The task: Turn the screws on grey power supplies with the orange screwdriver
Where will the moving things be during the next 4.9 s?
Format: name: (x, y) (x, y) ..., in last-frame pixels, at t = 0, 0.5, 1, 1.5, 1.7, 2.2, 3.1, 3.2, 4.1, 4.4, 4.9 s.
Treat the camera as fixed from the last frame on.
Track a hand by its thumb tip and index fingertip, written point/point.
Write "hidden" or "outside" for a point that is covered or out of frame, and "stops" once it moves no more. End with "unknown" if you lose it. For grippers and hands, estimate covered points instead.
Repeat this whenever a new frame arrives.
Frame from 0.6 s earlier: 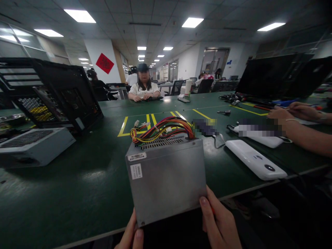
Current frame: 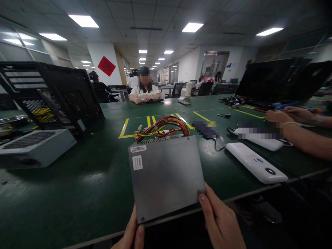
grey power supply with coloured wires: (167, 178) (165, 169) (160, 159) (160, 159) (161, 158) (155, 133) stops
orange and black screwdriver: hidden hidden (194, 182) (194, 183) (193, 180) (189, 163) (184, 144) (187, 141) (184, 138) (188, 133) (186, 134)
right hand: (202, 196)/(196, 176) (200, 190)/(194, 171) (187, 174)/(183, 162) (184, 176)/(183, 164) (186, 173)/(184, 165) (171, 142)/(173, 141) (175, 139)/(172, 136) (177, 132)/(175, 129) (181, 120)/(177, 129) (194, 115)/(184, 131) (189, 118)/(181, 132)

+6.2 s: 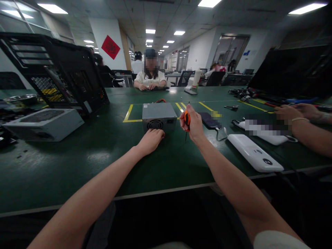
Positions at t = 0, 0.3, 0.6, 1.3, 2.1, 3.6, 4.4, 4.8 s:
orange and black screwdriver: (187, 120) (188, 120) (187, 118) (187, 120) (168, 158) (175, 145) (174, 143) (175, 142)
left hand: (164, 137)/(164, 138) (163, 134)/(167, 133) (163, 135)/(166, 134) (165, 137)/(165, 136) (162, 134)/(165, 132) (164, 123)/(168, 120) (162, 122)/(165, 123) (161, 124)/(164, 123)
right hand: (189, 104)/(182, 118) (195, 103)/(183, 117) (197, 103)/(184, 119) (194, 105)/(186, 124) (164, 172)/(161, 161) (173, 153)/(168, 148) (174, 150)/(167, 145) (169, 148)/(170, 145)

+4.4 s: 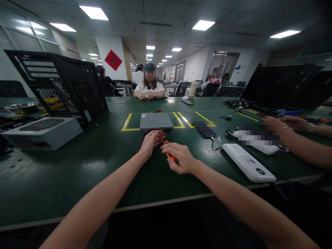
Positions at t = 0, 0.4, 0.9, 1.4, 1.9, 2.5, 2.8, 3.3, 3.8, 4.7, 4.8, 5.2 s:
orange and black screwdriver: (170, 153) (170, 152) (171, 149) (170, 147) (170, 145) (171, 145) (171, 145) (172, 146) (173, 143) (171, 147) (172, 148) (172, 142)
left hand: (158, 132)/(161, 132) (158, 134)/(161, 133) (157, 138)/(162, 136) stops
right hand: (169, 160)/(163, 155) (164, 157)/(165, 155) (168, 153)/(167, 151) (168, 152)/(163, 150) (169, 150)/(165, 148) (170, 150)/(166, 147) (170, 151)/(165, 148) (172, 149)/(168, 146) (170, 148)/(169, 147) (169, 152)/(165, 152) (171, 151)/(166, 150) (173, 149)/(169, 146)

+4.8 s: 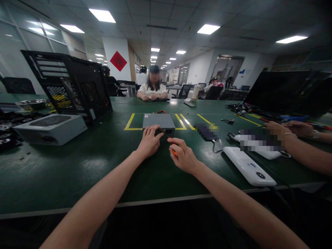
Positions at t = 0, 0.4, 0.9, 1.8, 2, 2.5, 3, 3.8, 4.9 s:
orange and black screwdriver: (174, 148) (174, 143) (174, 145) (175, 144) (175, 143) stops
right hand: (172, 151)/(168, 149) (174, 149)/(171, 145) (172, 150)/(170, 149) (173, 148)/(171, 145) (174, 148)/(173, 144) (174, 148)/(171, 146) stops

